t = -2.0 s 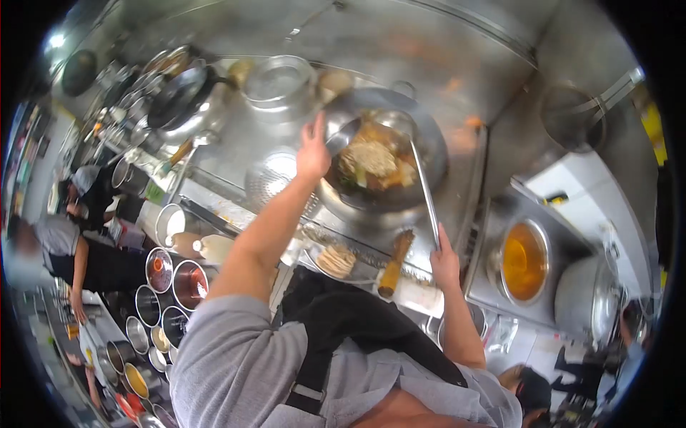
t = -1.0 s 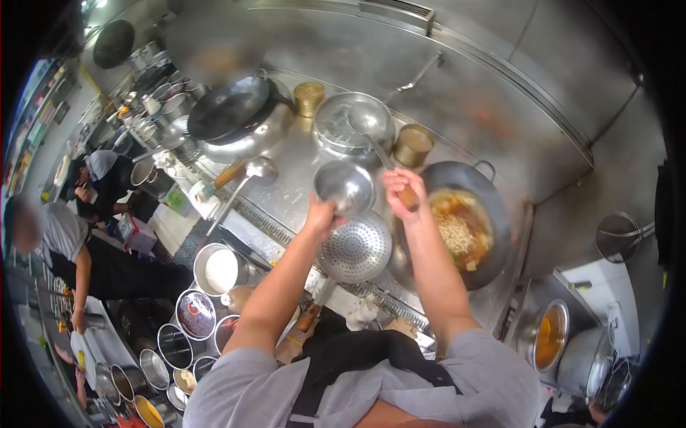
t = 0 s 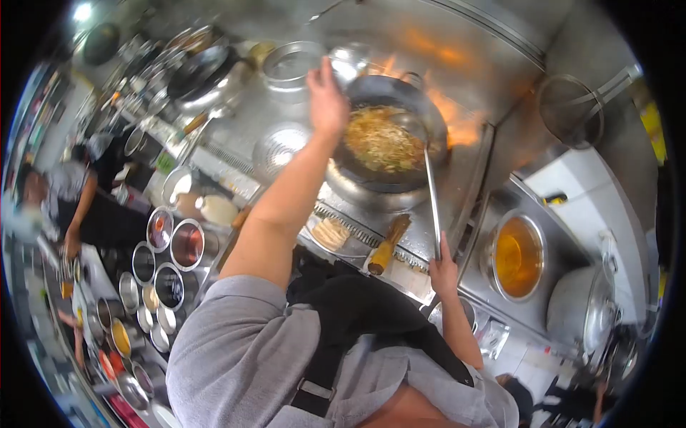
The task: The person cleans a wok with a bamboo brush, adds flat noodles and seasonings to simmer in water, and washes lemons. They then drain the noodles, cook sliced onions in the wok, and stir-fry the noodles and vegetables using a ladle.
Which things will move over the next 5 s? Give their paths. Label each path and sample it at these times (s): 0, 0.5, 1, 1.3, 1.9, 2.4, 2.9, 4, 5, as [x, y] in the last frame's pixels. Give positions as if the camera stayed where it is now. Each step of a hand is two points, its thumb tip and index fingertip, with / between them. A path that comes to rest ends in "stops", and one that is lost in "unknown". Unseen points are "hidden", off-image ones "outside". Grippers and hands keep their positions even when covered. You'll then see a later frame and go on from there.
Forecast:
long steel ladle: [431, 187] [433, 166] [396, 196] [404, 177] [391, 193] [381, 180] [400, 148] [444, 187] [417, 192]
black wok: [388, 134] [388, 134] [388, 134] [388, 134] [388, 134] [385, 132] [386, 133] [372, 158] [359, 175]
small steel bowl: [345, 66] [192, 243] outside hidden hidden hidden hidden hidden hidden
white cloth: [289, 216] [289, 216] [289, 216] [289, 216] [290, 212] [345, 176] [344, 174] [330, 218] [291, 233]
noodle and vegetable mix: [383, 139] [363, 149] [359, 161] [367, 146] [355, 137] [367, 128] [374, 134] [358, 161] [321, 169]
left hand: [340, 101]/[336, 66] [197, 271]/[181, 266] [199, 416]/[199, 414] [197, 277]/[197, 266] [292, 213]/[291, 194] [346, 155]/[353, 168] [352, 155]/[352, 166] [336, 213]/[335, 209] [294, 231]/[296, 228]
right hand: [433, 262]/[446, 233] [438, 210]/[443, 182] [414, 192]/[420, 201] [421, 199]/[414, 183] [397, 266]/[410, 228] [388, 246]/[391, 207] [404, 207]/[407, 173] [447, 259]/[458, 227] [426, 281]/[436, 241]

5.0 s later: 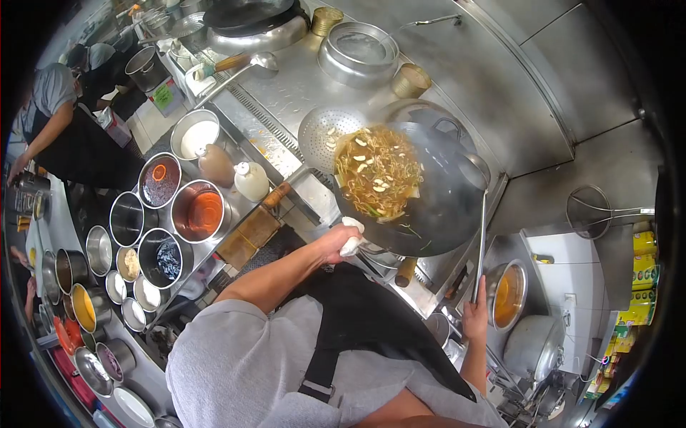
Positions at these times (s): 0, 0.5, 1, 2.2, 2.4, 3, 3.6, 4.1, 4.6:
long steel ladle: [481, 235] [484, 225] [492, 212] [518, 169] [520, 175] [526, 196] [527, 309] [506, 329] [512, 259]
black wok: [408, 189] [404, 182] [399, 170] [415, 146] [420, 148] [424, 156] [440, 166] [444, 164] [448, 159]
white cloth: [350, 235] [345, 233] [341, 228] [356, 223] [358, 223] [359, 224] [385, 177] [399, 185] [393, 191]
noodle and vegetable mix: [377, 171] [368, 164] [354, 156] [333, 142] stops
left hand: [360, 236]/[361, 233] [355, 230]/[353, 230] [351, 223]/[351, 226] [365, 215]/[360, 230] [367, 217]/[361, 232] [371, 218]/[365, 232] [396, 182]/[397, 180] [414, 183]/[411, 184] [406, 180]/[403, 188]
right hand: [469, 308]/[485, 279] [477, 301]/[492, 269] [498, 294]/[508, 259] [587, 280]/[573, 228] [584, 285]/[573, 234] [576, 299]/[571, 251] [492, 359]/[514, 339] [485, 345]/[497, 341] [493, 298]/[506, 283]

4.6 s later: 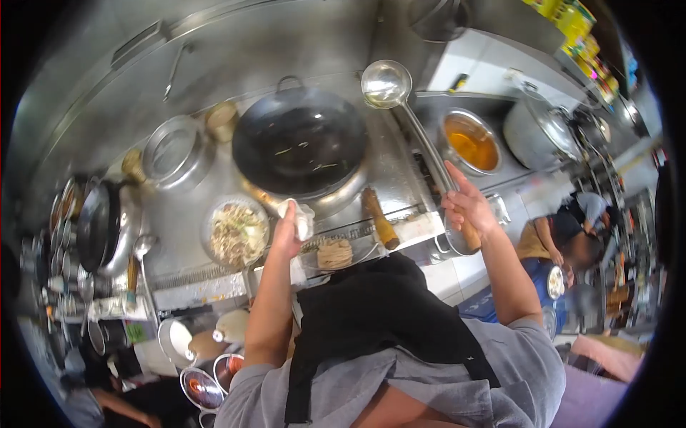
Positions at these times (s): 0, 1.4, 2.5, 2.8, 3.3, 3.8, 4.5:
long steel ladle: [427, 148] [329, 186] outside outside outside [375, 316] [371, 162]
white cloth: [299, 217] [286, 272] stops
sliced red onions: hidden hidden outside outside outside [246, 309] [324, 158]
left hand: [293, 203]/[302, 207] [359, 372]/[344, 374] outside outside outside outside [356, 340]/[352, 339]
right hand: [451, 195]/[447, 166] [383, 207]/[357, 186] outside outside outside [442, 339]/[413, 311] [402, 190]/[387, 164]

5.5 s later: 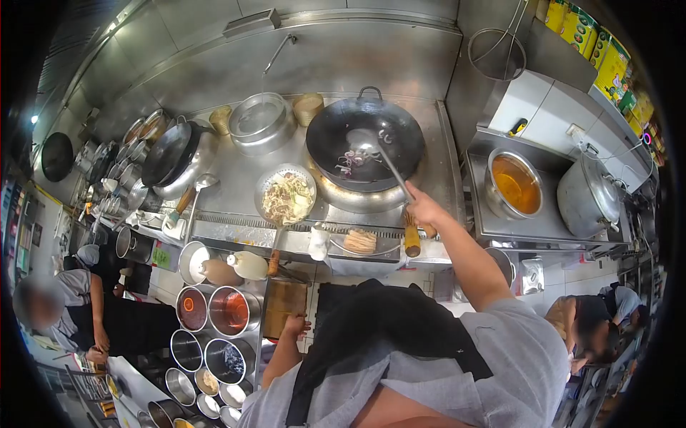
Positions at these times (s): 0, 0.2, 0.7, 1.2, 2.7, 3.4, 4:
long steel ladle: [393, 171] [388, 196] [384, 164] [395, 156] [398, 163] [431, 171] [404, 140]
perforated strainer with wooden handle: [285, 195] [285, 195] [285, 195] [285, 195] [361, 130] [339, 117] [348, 119]
noodle and vegetable mix: [287, 198] [287, 198] [287, 198] [287, 198] [357, 133] [366, 152] [366, 152]
left hand: [302, 320]/[305, 313] [297, 319]/[298, 310] [301, 324]/[303, 318] [274, 264]/[276, 263] [369, 173]/[366, 174] [328, 185]/[314, 165] [354, 200]/[336, 175]
right hand: [411, 209]/[409, 181] [416, 234]/[408, 204] [401, 203]/[399, 177] [402, 192]/[405, 166] [405, 175]/[400, 165] [449, 217]/[449, 188] [410, 166]/[410, 149]

